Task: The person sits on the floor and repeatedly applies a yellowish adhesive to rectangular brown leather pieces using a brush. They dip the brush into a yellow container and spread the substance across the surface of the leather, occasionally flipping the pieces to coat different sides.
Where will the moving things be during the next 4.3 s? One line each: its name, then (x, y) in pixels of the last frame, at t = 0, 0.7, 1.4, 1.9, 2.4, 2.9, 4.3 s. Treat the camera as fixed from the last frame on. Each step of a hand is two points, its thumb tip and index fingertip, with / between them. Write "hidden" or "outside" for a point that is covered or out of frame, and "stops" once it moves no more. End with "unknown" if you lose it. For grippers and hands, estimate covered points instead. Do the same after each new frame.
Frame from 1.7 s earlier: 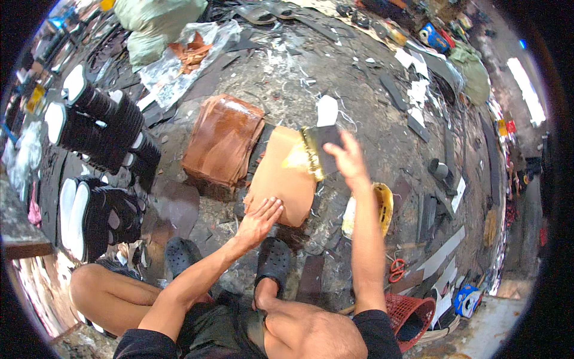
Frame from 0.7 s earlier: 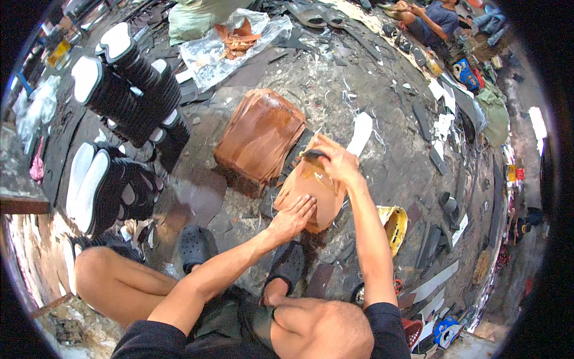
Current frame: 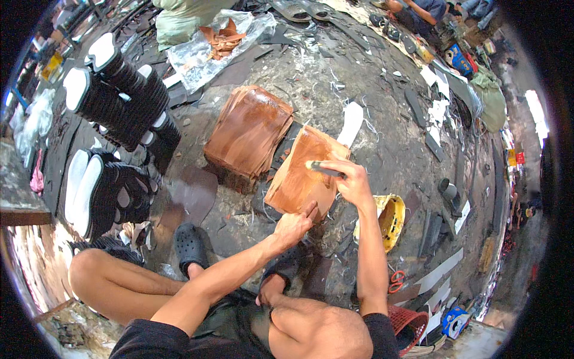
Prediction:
dark flat glue spreader: (323, 169) (330, 192) (319, 205) (325, 139) (296, 207) (304, 218) (310, 127)
rectangular brown leather sheet: (306, 174) (306, 174) (306, 174) (306, 174) (306, 174) (331, 151) (253, 129)
left hand: (305, 226)/(316, 212) (291, 226)/(307, 212) (285, 213)/(296, 197) (270, 199)/(265, 184) (272, 195)/(268, 189) (322, 138)/(315, 129) (292, 231)/(308, 216)
right hand: (338, 178)/(325, 166) (341, 191)/(336, 179) (325, 213)/(326, 200) (335, 153)/(332, 140) (310, 216)/(299, 205) (324, 238)/(315, 222) (317, 135)/(317, 127)

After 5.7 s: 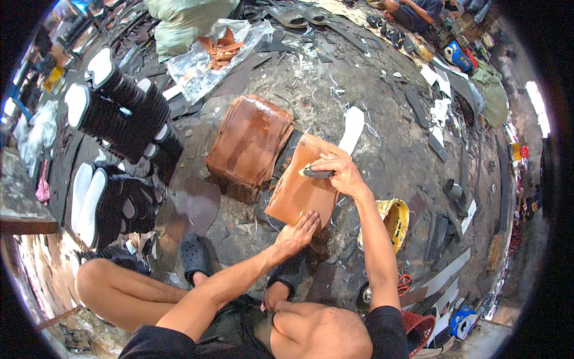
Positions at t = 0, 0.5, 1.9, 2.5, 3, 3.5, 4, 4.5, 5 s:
dark flat glue spreader: (316, 172) (348, 170) (324, 154) (366, 230) (379, 229) (379, 228) (379, 218) (346, 170) (284, 165)
rectangular brown leather sheet: (304, 182) (304, 182) (304, 182) (304, 182) (312, 181) (325, 136) (252, 138) stops
left hand: (305, 232)/(318, 216) (301, 233)/(318, 220) (270, 208)/(266, 196) (293, 192)/(288, 185) (308, 207)/(318, 198) (314, 114)/(313, 110) (233, 178)/(239, 168) (298, 228)/(311, 214) (293, 234)/(308, 220)
right hand: (334, 172)/(317, 164) (357, 179)/(350, 168) (331, 162)/(330, 152) (363, 238)/(369, 228) (377, 233)/(385, 225) (378, 233)/(387, 226) (377, 224)/(385, 214) (348, 174)/(360, 163) (292, 169)/(286, 164)

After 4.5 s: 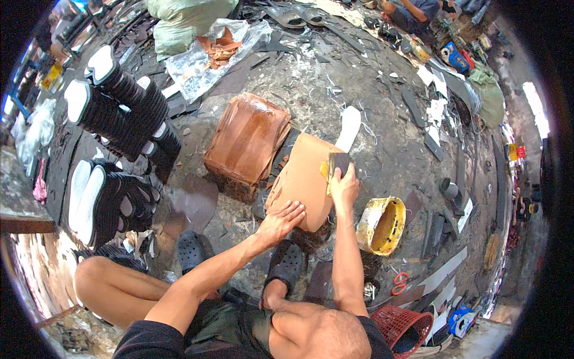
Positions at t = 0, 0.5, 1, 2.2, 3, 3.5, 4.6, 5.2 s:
dark flat glue spreader: (337, 165) (275, 161) (295, 154) (337, 158) (319, 201) (309, 146) (373, 220) (374, 225)
rectangular brown leather sheet: (304, 180) (304, 180) (304, 180) (304, 180) (304, 180) (304, 180) (317, 159) (257, 123)
left hand: (290, 225)/(303, 210) (285, 231)/(300, 216) (291, 219)/(307, 203) (296, 227)/(312, 212) (291, 212)/(301, 195) (264, 211)/(257, 195) (305, 156)/(299, 146) (227, 137)/(217, 128)
right hand: (339, 169)/(351, 159) (282, 166)/(276, 160) (303, 155)/(296, 145) (346, 162)/(337, 155) (325, 208)/(323, 197) (318, 156)/(315, 142) (370, 226)/(375, 218) (372, 230)/(378, 222)

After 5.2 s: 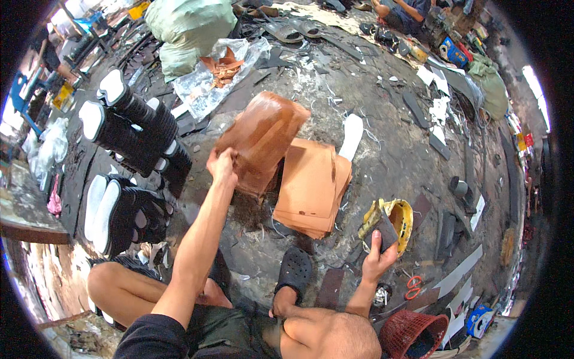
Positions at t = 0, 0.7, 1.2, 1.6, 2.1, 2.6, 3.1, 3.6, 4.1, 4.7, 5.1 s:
dark flat glue spreader: (379, 228) (401, 223) (408, 262) (433, 188) (335, 174) (267, 198) (276, 213) (314, 184) (344, 169) (342, 164) (324, 239)
rectangular brown leather sheet: (263, 136) (254, 152) stops
left hand: (235, 151)/(226, 144) (291, 227)/(305, 215) (292, 228)/(305, 215) (297, 228)/(309, 212) (292, 237)/(305, 220) (299, 235)/(312, 220) (313, 270)/(316, 262) (309, 237)/(319, 220) (301, 240)/(319, 227) (307, 226)/(325, 206) (279, 227)/(283, 213)
right hand: (377, 233)/(384, 225) (399, 228)/(408, 222) (413, 264)/(419, 252) (439, 193)/(447, 179) (332, 179)/(345, 165) (295, 201)/(278, 195) (288, 223)/(280, 217) (331, 179)/(313, 173) (354, 175)/(345, 170) (347, 176)/(349, 162) (328, 247)/(326, 235)

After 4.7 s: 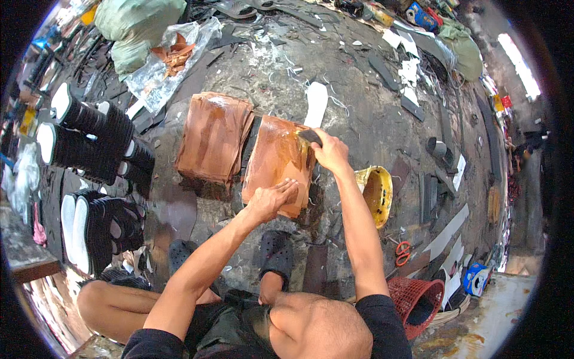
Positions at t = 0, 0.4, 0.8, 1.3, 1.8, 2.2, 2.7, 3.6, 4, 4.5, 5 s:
dark flat glue spreader: (309, 136) (301, 218) (304, 120) (274, 213) (376, 197) (361, 193) (361, 183) (272, 120) (243, 152) (238, 212) (284, 147)
rectangular brown leather sheet: (280, 165) (280, 165) (280, 165) (280, 165) (280, 165) (275, 163) (223, 85) (211, 136) stops
left hand: (282, 206)/(297, 183) (252, 212)/(253, 196) (280, 223)/(283, 199) (243, 212)/(238, 195) (260, 215)/(257, 192) (272, 197)/(278, 187) (213, 101)/(216, 92) (267, 217)/(277, 199) (271, 210)/(279, 191) (292, 253)/(297, 240) (281, 218)/(290, 199)
right hand: (316, 148)/(316, 133) (307, 225)/(302, 213) (308, 123)/(306, 112) (286, 220)/(274, 213) (374, 204)/(379, 192) (361, 199)/(368, 188) (360, 191)/(369, 179) (278, 127)/(281, 118) (271, 150)/(257, 145) (255, 215)/(245, 207) (296, 140)/(285, 136)

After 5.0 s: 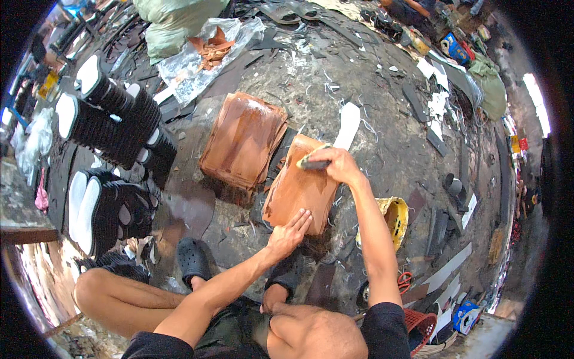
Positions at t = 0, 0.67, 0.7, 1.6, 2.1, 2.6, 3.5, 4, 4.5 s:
dark flat glue spreader: (313, 163) (335, 173) (334, 170) (310, 150) (286, 242) (318, 247) (391, 218) (400, 261) (375, 168)
rectangular brown leather sheet: (301, 184) (301, 184) (301, 184) (301, 184) (305, 182) (275, 131) (247, 141) (241, 143) (238, 140)
left hand: (296, 232)/(309, 215) (296, 223)/(311, 207) (298, 222)/(312, 205) (258, 211)/(256, 198) (279, 197)/(274, 193) (242, 126)/(236, 116) (288, 201)/(270, 178) (246, 190)/(236, 185) (217, 168)/(200, 164)
right hand: (326, 158)/(316, 152) (337, 189)/(337, 176) (337, 185)/(337, 172) (318, 164)/(313, 152) (303, 251)/(294, 240) (325, 261)/(326, 245) (389, 227)/(399, 220) (409, 264)/(414, 252) (385, 170)/(392, 155)

